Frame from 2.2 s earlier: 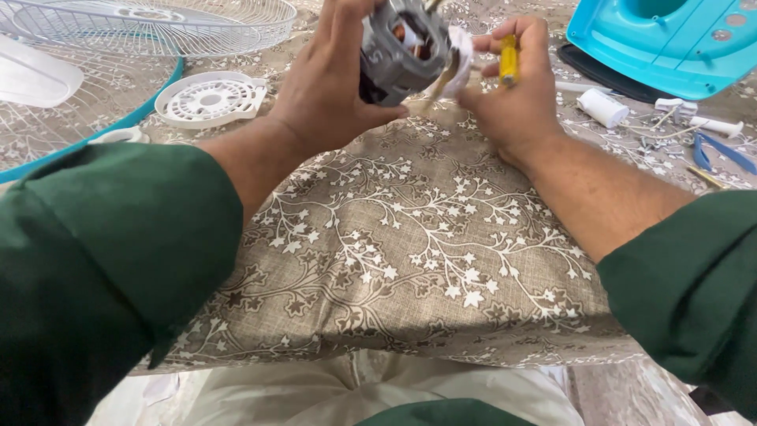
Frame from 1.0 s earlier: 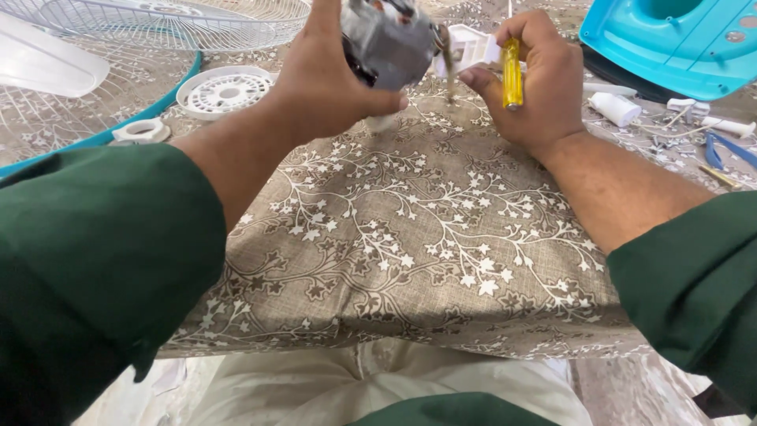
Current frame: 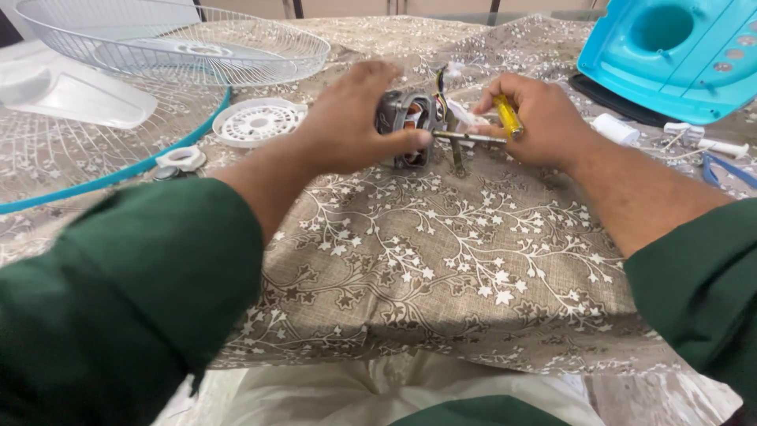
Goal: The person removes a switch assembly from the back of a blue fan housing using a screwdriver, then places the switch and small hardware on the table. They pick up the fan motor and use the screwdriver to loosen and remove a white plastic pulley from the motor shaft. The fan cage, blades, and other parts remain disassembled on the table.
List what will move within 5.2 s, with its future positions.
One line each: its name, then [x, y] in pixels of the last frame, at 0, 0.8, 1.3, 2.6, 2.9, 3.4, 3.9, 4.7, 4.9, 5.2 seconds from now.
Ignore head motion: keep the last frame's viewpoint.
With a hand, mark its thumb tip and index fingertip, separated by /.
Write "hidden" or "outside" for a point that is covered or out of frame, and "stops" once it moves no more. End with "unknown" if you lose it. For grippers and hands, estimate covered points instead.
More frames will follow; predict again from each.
grey metal fan motor: [405, 125] [411, 112] [390, 104] [386, 105] [386, 106] [393, 102] [409, 116] [409, 108] [407, 105] [397, 104]
yellow-handled screwdriver: [506, 112] [484, 95] [494, 81] [436, 117] [438, 120] [435, 145] [464, 150] [470, 151] [475, 150] [473, 120]
white plastic motor bracket: [471, 121] [462, 96] [447, 83] [453, 86] [455, 84] [454, 85] [466, 85] [462, 73] [460, 69] [452, 86]
left hand: [420, 147]/[398, 63] [432, 148]/[395, 85] [395, 94]/[380, 97] [379, 81]/[381, 99] [380, 82]/[382, 101] [404, 109]/[376, 89] [434, 147]/[394, 78] [430, 136]/[385, 77] [425, 130]/[383, 80] [401, 101]/[380, 97]
right hand: [475, 137]/[487, 106] [464, 116]/[473, 71] [482, 105]/[495, 60] [446, 96]/[423, 111] [447, 100]/[427, 115] [446, 120]/[432, 131] [466, 134]/[460, 147] [467, 121]/[466, 138] [471, 117]/[462, 139] [460, 120]/[466, 139]

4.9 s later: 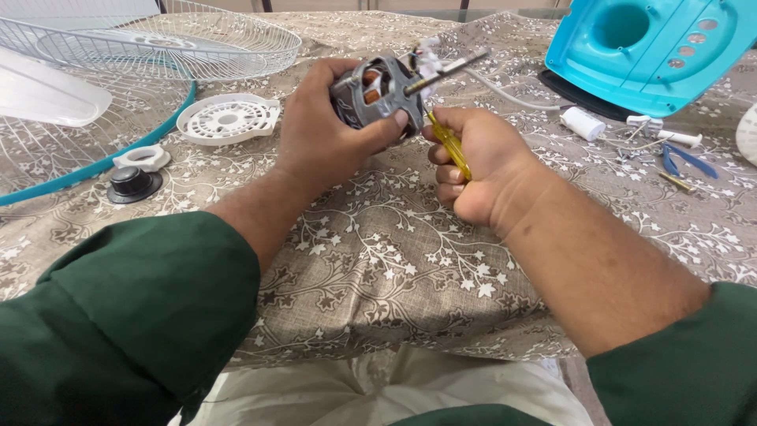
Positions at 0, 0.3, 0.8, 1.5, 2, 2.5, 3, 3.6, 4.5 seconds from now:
grey metal fan motor: [378, 98] [368, 97] [353, 96] [354, 97] [366, 81] [388, 67] [374, 98] [372, 94] [365, 98]
yellow-handled screwdriver: [447, 142] [444, 112] [503, 72] [481, 84] [484, 78] [493, 61] [464, 61] [466, 72] [459, 97]
white plastic motor bracket: [429, 62] [422, 78] [434, 78] [445, 74] [457, 82] [468, 67] [444, 71] [443, 75] [437, 100]
left hand: [397, 123]/[353, 73] [371, 93]/[351, 91] [313, 34]/[370, 72] [311, 50]/[388, 109] [304, 34]/[393, 93] [370, 63]/[367, 120] [356, 75]/[354, 122] [381, 112]/[335, 75] [370, 128]/[331, 78]
right hand: [442, 110]/[435, 131] [432, 112]/[439, 131] [437, 93]/[484, 97] [432, 107]/[464, 62] [445, 107]/[463, 78] [451, 100]/[476, 90] [444, 99]/[464, 76] [446, 98]/[459, 81] [436, 127]/[445, 109]

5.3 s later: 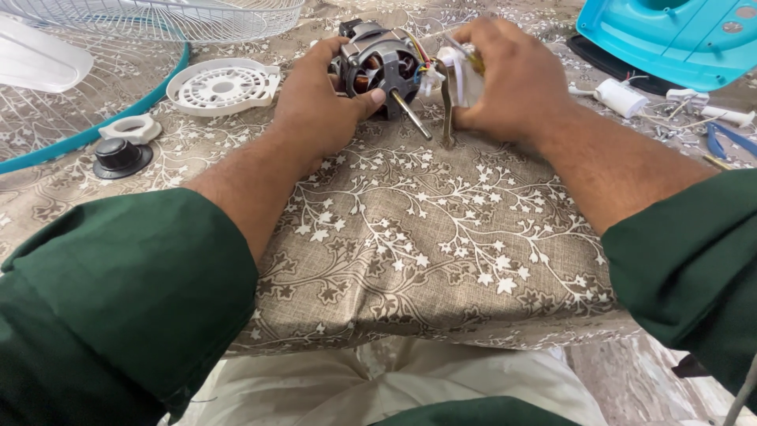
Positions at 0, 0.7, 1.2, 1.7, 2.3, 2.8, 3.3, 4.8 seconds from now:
grey metal fan motor: [381, 69] [387, 70] [414, 70] stops
yellow-handled screwdriver: [472, 57] [499, 35] [443, 13] [402, 7] [396, 1] [409, 13] [414, 17] [417, 25]
white plastic motor bracket: [461, 77] [479, 103] [479, 103] [475, 94] stops
left hand: [379, 100]/[341, 39] [389, 100]/[348, 39] [435, 48]/[422, 5] outside outside outside outside outside
right hand: [455, 113]/[461, 41] [492, 34]/[493, 55] outside/[452, 6] [472, 131]/[459, 67] [472, 123]/[491, 104] [463, 126]/[453, 72] [462, 123]/[448, 74] [463, 124]/[449, 76]

